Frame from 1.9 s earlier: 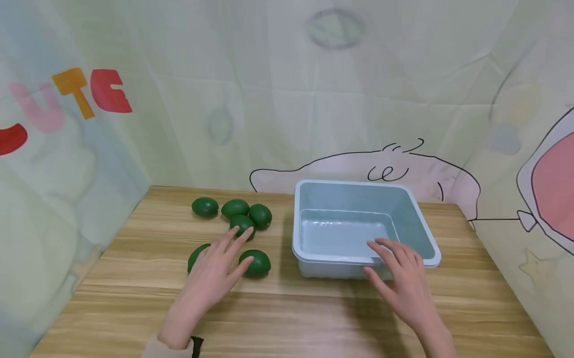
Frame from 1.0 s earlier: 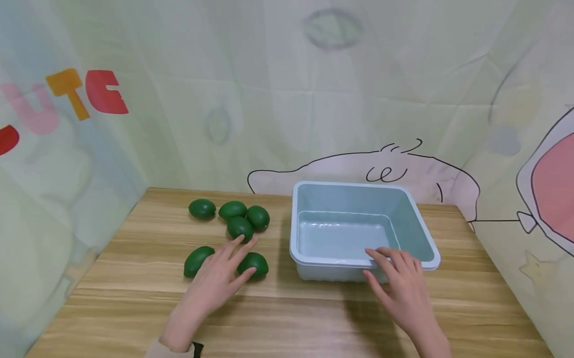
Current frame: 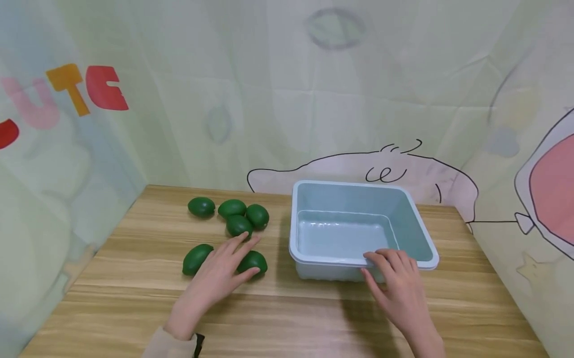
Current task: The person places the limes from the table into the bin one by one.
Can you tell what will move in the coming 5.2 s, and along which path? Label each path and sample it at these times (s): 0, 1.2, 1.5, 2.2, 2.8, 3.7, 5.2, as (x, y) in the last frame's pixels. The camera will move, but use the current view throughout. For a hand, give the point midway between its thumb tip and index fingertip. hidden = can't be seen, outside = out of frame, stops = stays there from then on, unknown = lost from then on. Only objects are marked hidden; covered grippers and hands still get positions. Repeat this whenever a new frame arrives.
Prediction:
green lime: (252, 264) (255, 264) (255, 265) (255, 264) (256, 264) (257, 264) (261, 252)
left hand: (249, 251) (256, 263) (255, 264) (252, 263) (253, 262) (255, 262) (258, 250)

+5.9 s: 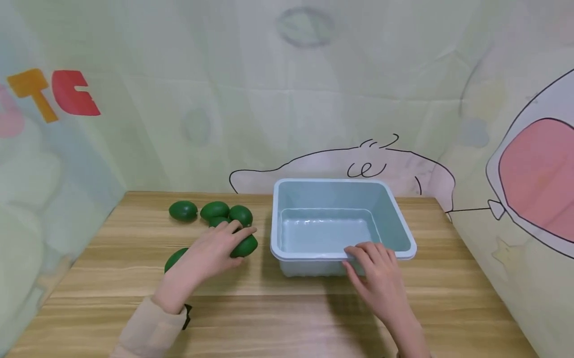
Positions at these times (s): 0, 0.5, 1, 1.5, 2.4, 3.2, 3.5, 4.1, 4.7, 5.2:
green lime: (243, 245) (245, 234) (251, 228) (265, 218) (292, 209) (314, 211) (321, 212) (326, 216) (300, 235) (300, 235)
left hand: (241, 243) (242, 233) (247, 227) (258, 217) (283, 208) (305, 210) (311, 213) stops

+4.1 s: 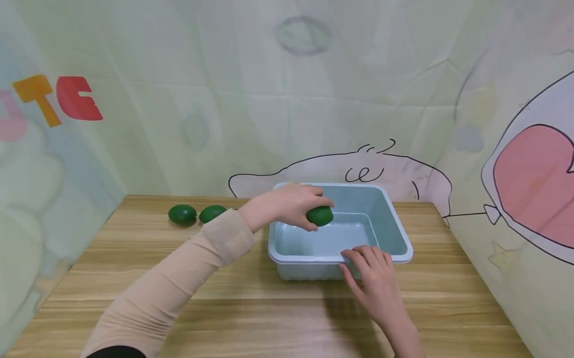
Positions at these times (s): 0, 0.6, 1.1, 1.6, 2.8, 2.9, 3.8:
green lime: (319, 215) (291, 233) stops
left hand: (314, 218) (314, 215) (312, 214) (309, 215) (289, 222) (288, 223) (271, 228)

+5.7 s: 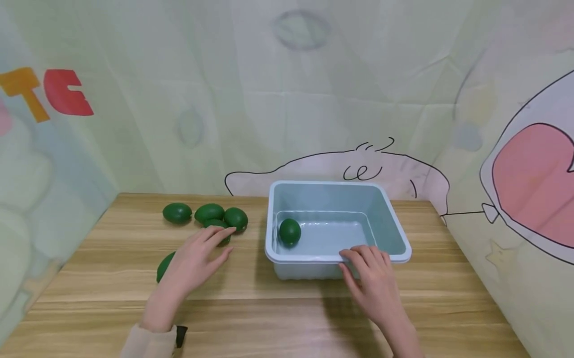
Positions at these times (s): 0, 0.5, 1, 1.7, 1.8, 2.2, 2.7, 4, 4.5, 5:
green lime: (168, 266) (168, 266) (168, 266) (175, 263) (175, 264) (177, 265) (178, 265) (179, 265) (179, 262) (187, 255)
left hand: (224, 238) (209, 243) (190, 244) (181, 251) (182, 252) (184, 255) (183, 259) (182, 259) (182, 256) (190, 247)

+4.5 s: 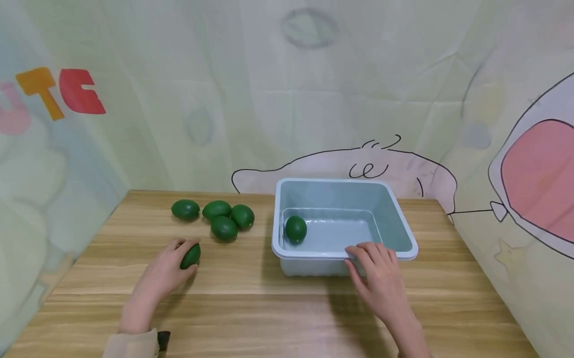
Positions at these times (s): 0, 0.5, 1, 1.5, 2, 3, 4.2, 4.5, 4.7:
green lime: (188, 256) (196, 249) (201, 239) (212, 232) (225, 230) (243, 222) (262, 205) (270, 201) (278, 200)
left hand: (190, 251) (198, 243) (202, 236) (212, 228) (225, 227) (245, 219) (260, 203) (270, 201) (277, 201)

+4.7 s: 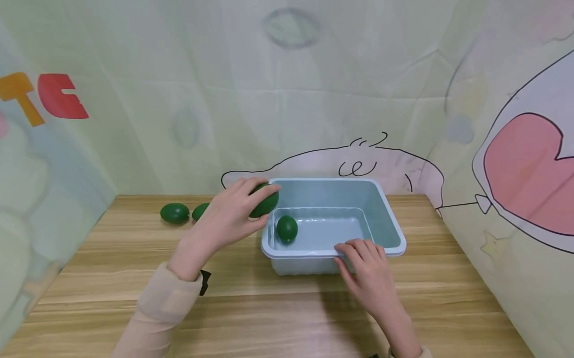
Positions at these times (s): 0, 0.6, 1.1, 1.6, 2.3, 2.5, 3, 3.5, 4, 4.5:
green lime: (263, 201) (289, 197) (299, 199) (307, 205) (314, 217) (313, 218) (317, 244) stops
left hand: (265, 202) (286, 201) (296, 206) (304, 211) (310, 223) (308, 225) (308, 222) (306, 222) (306, 221) (301, 221)

